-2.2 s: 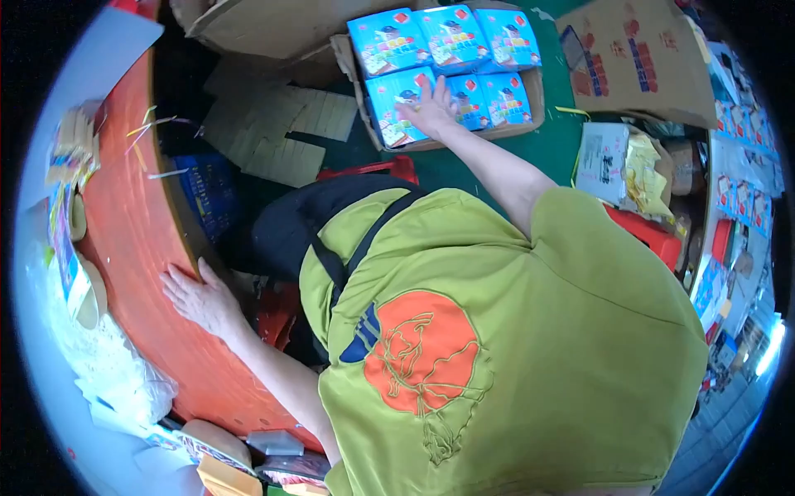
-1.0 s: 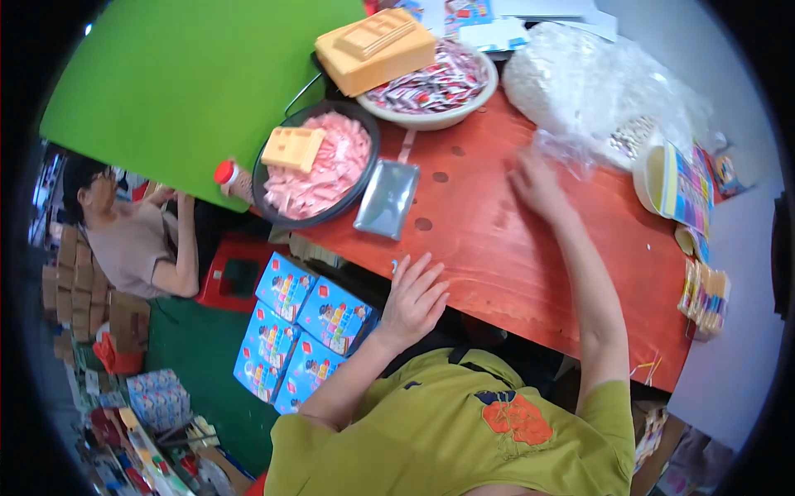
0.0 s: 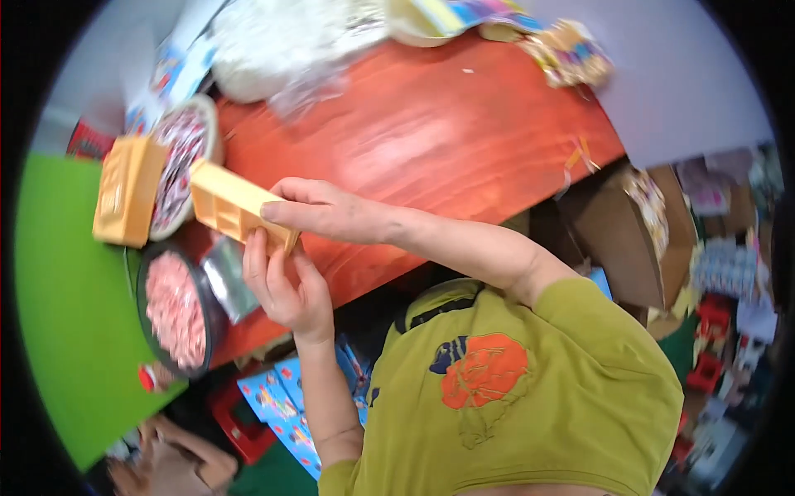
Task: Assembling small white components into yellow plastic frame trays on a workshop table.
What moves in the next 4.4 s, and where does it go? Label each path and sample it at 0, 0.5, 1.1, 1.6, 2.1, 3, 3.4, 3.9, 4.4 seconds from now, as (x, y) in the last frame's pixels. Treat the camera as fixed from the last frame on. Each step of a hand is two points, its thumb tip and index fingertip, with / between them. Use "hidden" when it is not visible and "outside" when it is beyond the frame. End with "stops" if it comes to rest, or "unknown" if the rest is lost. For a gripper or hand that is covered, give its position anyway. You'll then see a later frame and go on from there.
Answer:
yellow plastic compartment tray: hidden hidden hidden hidden hidden (378, 115) (430, 82) (436, 91) (436, 91)
yellow plastic compartment tray: (242, 207) (408, 137) (372, 130) (395, 146) (403, 135) (375, 124) (350, 128) (354, 128) (359, 131)
small cream bowl: (422, 22) (422, 22) (422, 22) (422, 22) (422, 22) (422, 22) (422, 22) (422, 22) (447, 28)
left hand: (289, 249)/(278, 242) (404, 180)/(385, 157) (388, 113)/(371, 107) (372, 120)/(382, 122) (349, 125)/(384, 109) (339, 121)/(378, 104) (321, 112)/(351, 104) (317, 119)/(350, 103) (326, 115)/(357, 108)
right hand: (268, 208)/(266, 218) (423, 141)/(419, 133) (389, 174)/(386, 153) (418, 165)/(428, 153) (421, 172)/(426, 150) (400, 158)/(404, 157) (440, 107)/(444, 105) (390, 119)/(393, 119) (455, 51)/(451, 51)

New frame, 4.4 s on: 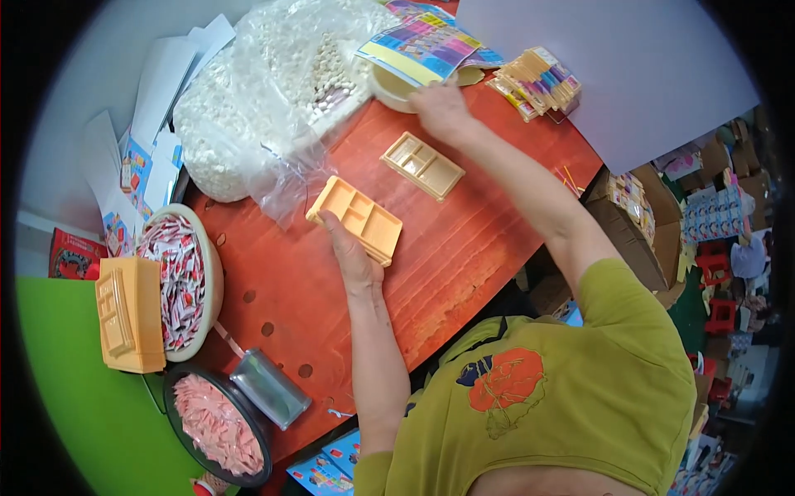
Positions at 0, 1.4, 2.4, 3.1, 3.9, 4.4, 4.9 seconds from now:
yellow plastic compartment tray: (422, 165) (423, 164) (389, 138) stops
yellow plastic compartment tray: hidden hidden (333, 211) (356, 164) stops
yellow plastic compartment tray: hidden hidden hidden hidden hidden (275, 255) (295, 240)
yellow plastic compartment tray: (355, 221) (322, 226) (331, 222) (312, 235) (288, 249) (268, 300) (281, 309)
small cream bowl: (410, 82) (433, 100) stops
left hand: (318, 212)/(344, 193) (274, 225)/(302, 195) (294, 220)/(325, 190) (267, 235)/(290, 204) (246, 245)/(265, 212) (226, 297)/(244, 278) (248, 311)/(264, 277)
right hand: (423, 106)/(419, 106) (381, 159)/(396, 154) (354, 239)/(358, 236) (332, 226)/(339, 224) (310, 242)/(317, 236) (292, 267)/(302, 264) (303, 318)/(305, 312)

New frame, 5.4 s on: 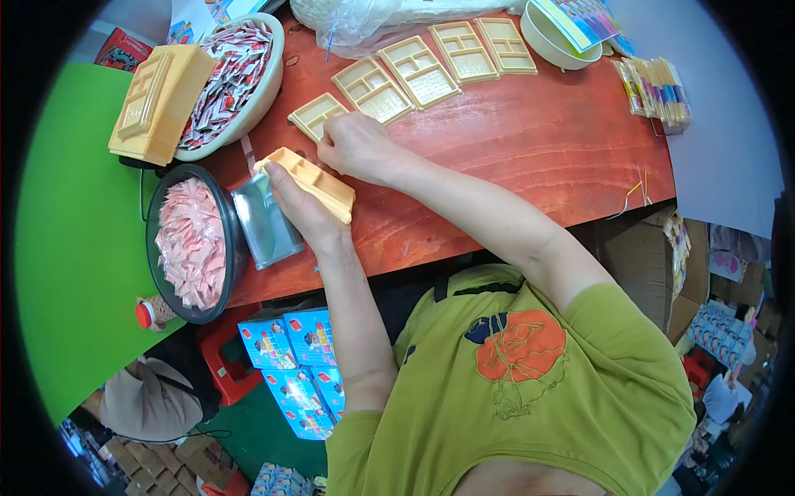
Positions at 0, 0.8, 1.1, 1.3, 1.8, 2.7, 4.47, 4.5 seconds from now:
yellow plastic compartment tray: hidden hidden (452, 134) (470, 134) (513, 137) (557, 110) stops
yellow plastic compartment tray: (308, 184) (399, 131) (435, 143) (450, 142) (439, 162) (482, 134) (456, 148) (458, 145)
left hand: (262, 170)/(288, 154) (351, 126)/(389, 91) (402, 115)/(431, 101) (421, 112)/(446, 102) (423, 122)/(440, 124) (479, 105)/(465, 91) (420, 128)/(455, 120) (423, 130)/(454, 120)
right hand: (324, 144)/(333, 143) (416, 173)/(422, 172) (462, 164)/(470, 164) (483, 164)/(490, 164) (545, 146)/(535, 137) (494, 157)/(494, 159) (480, 178)/(483, 174) (465, 186)/(472, 184)

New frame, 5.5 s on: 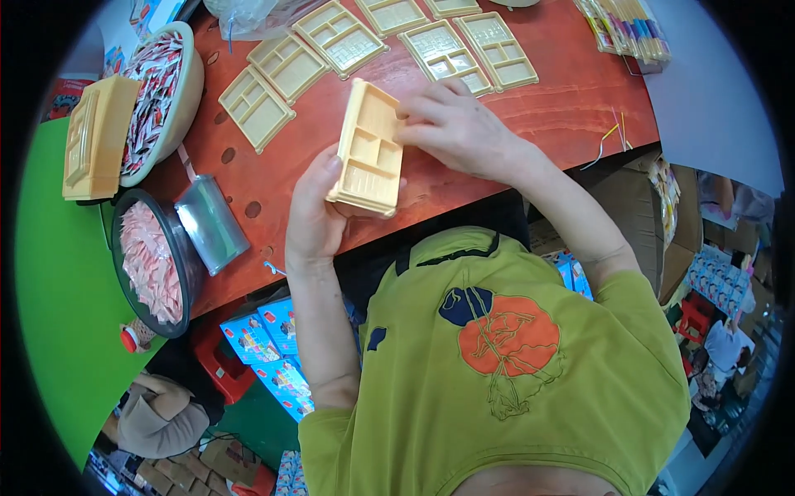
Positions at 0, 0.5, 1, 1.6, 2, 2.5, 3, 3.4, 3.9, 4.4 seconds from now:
yellow plastic compartment tray: hidden hidden hidden (342, 134) (390, 83) (416, 89) stops
yellow plastic compartment tray: hidden hidden hidden hidden hidden hidden (333, 169) (332, 151) (357, 118) (372, 113)
yellow plastic compartment tray: (370, 146) (362, 130) (355, 145) (337, 143) (341, 167) (342, 159) (335, 171) (319, 183) (317, 179) (328, 157)
left hand: (326, 153)/(374, 137) (395, 166)/(352, 134) (388, 168)/(340, 126) (356, 160)/(342, 152) (317, 172)/(319, 174) (334, 167)/(339, 166) (301, 184)/(320, 184) (305, 191)/(311, 190) (285, 194)/(286, 193) (297, 178)/(294, 183)
right hand: (417, 147)/(407, 138) (377, 142)/(375, 144) (390, 164)/(392, 165) (375, 160)/(384, 157) (393, 108)/(404, 109) (355, 177)/(367, 172) (346, 163)/(356, 171) (345, 157)/(358, 162) (348, 147)/(363, 136) (337, 154)/(346, 139)

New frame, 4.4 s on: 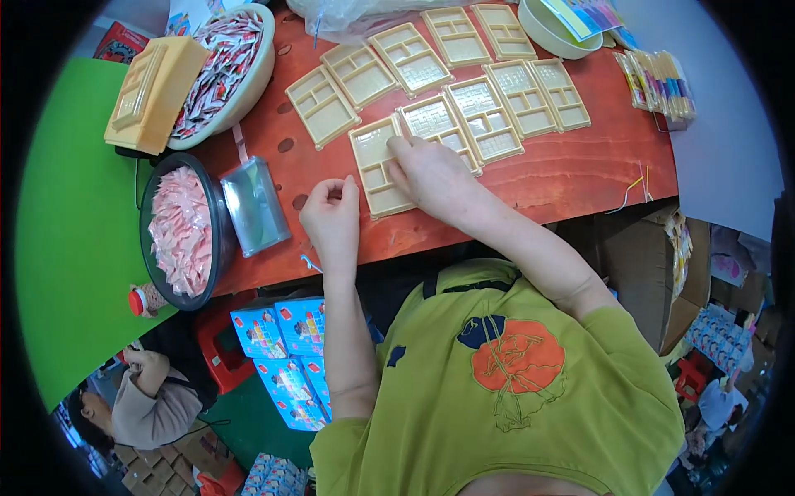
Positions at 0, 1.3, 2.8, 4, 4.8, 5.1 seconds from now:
yellow plastic compartment tray: (410, 58) (410, 58) (395, 30) (414, 44) (421, 43) (421, 43)
yellow plastic compartment tray: (359, 74) (359, 74) (352, 71) (348, 76) (361, 89) (362, 98)
yellow plastic compartment tray: (323, 107) (323, 107) (323, 107) (323, 107) (315, 108) (301, 120)
yellow plastic compartment tray: (383, 167) (373, 149) (376, 165) stops
left hand: (349, 181)/(345, 185) (427, 149)/(406, 124) (378, 97)/(370, 88) (448, 77)/(437, 69) (298, 100)/(295, 98) (293, 119)/(289, 117)
right hand: (392, 166)/(402, 154) (506, 53)/(506, 41) (451, 21)/(450, 18) (467, 47)/(478, 51) (335, 71)/(325, 68) (323, 89)/(301, 95)

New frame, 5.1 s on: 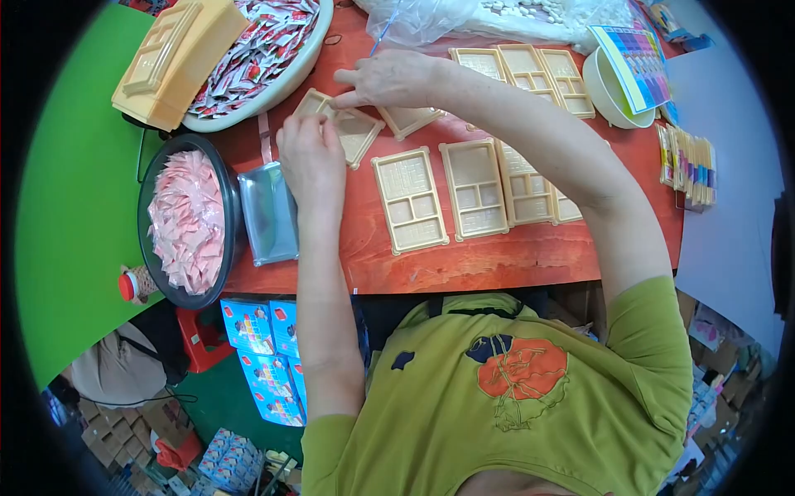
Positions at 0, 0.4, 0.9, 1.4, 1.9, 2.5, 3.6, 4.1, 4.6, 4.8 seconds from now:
yellow plastic compartment tray: (481, 67) (481, 67) (481, 67) (481, 67) (481, 67) (481, 67) (481, 67) (477, 79) (480, 85) (480, 85)
yellow plastic compartment tray: (407, 115) (396, 121) (397, 123) (397, 124) (402, 119) (404, 119) (411, 72) (434, 88) stops
yellow plastic compartment tray: (340, 126) (342, 122) (380, 130) (371, 92) (378, 84) (392, 75) (361, 108) (372, 97) stops
clear plastic bag of white pieces: (484, 20) (484, 20) outside outside outside outside (491, 13) stops
left hand: (331, 123)/(327, 119) (327, 134)/(330, 122) (418, 16)/outside (357, 31)/(342, 26) (366, 22)/(360, 31) outside (357, 95)/(340, 88) (396, 116)/(363, 97) (443, 130)/(419, 103) (445, 130)/(421, 103)
right hand: (369, 96)/(343, 95) (356, 97)/(347, 92) (366, 91)/(354, 75) (405, 96)/(397, 84) (418, 92)/(412, 80) (414, 92)/(411, 88) (407, 103)/(415, 104) (474, 84)/(487, 80) (534, 86)/(545, 84) (528, 83)/(534, 73)

